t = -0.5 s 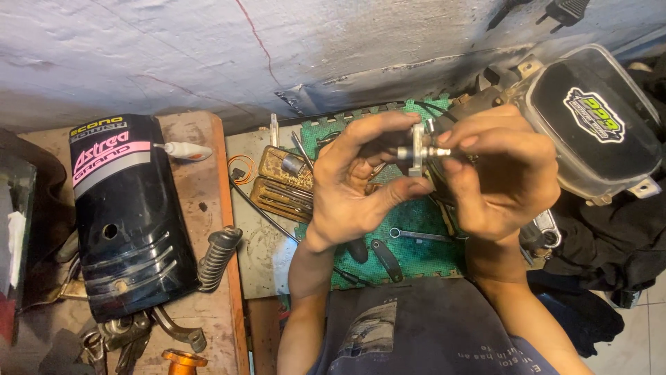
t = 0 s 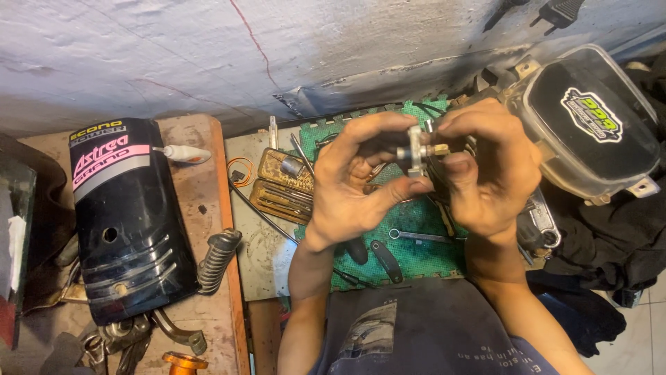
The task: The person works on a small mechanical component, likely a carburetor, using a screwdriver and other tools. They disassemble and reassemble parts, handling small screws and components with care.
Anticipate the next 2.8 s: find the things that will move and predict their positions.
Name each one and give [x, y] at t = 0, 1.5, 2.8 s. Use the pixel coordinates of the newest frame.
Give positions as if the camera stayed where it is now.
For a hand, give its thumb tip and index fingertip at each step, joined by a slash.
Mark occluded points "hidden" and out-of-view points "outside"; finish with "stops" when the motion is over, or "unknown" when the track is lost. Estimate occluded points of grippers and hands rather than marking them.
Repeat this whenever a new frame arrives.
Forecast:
silver carburetor valve with brass tip: [417, 151] [410, 160] [403, 159]
left hand: [423, 187]/[404, 126] [417, 190]/[403, 128] [408, 181]/[396, 130]
right hand: [448, 154]/[455, 125] [433, 161]/[441, 144] [417, 164]/[423, 146]

